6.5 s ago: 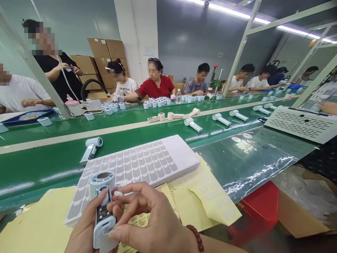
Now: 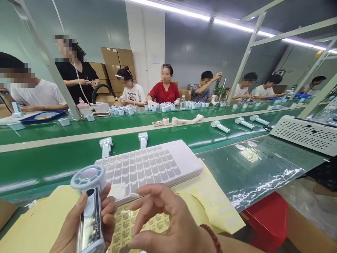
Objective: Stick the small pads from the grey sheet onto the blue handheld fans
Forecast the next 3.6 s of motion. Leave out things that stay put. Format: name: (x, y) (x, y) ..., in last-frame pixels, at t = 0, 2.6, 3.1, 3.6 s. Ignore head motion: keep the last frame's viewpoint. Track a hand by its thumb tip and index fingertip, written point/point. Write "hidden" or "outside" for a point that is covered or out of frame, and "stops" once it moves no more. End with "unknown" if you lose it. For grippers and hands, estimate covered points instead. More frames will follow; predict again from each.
light blue handheld fan: (90, 207) hidden hidden (113, 211)
right hand: outside/(134, 197) (161, 194)/(162, 196) (162, 197)/(165, 203) (117, 248)/(131, 243)

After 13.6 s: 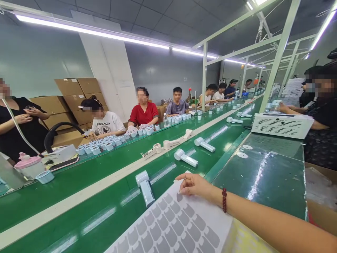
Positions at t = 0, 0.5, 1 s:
small grey adhesive pad: (180, 197) (177, 196) outside

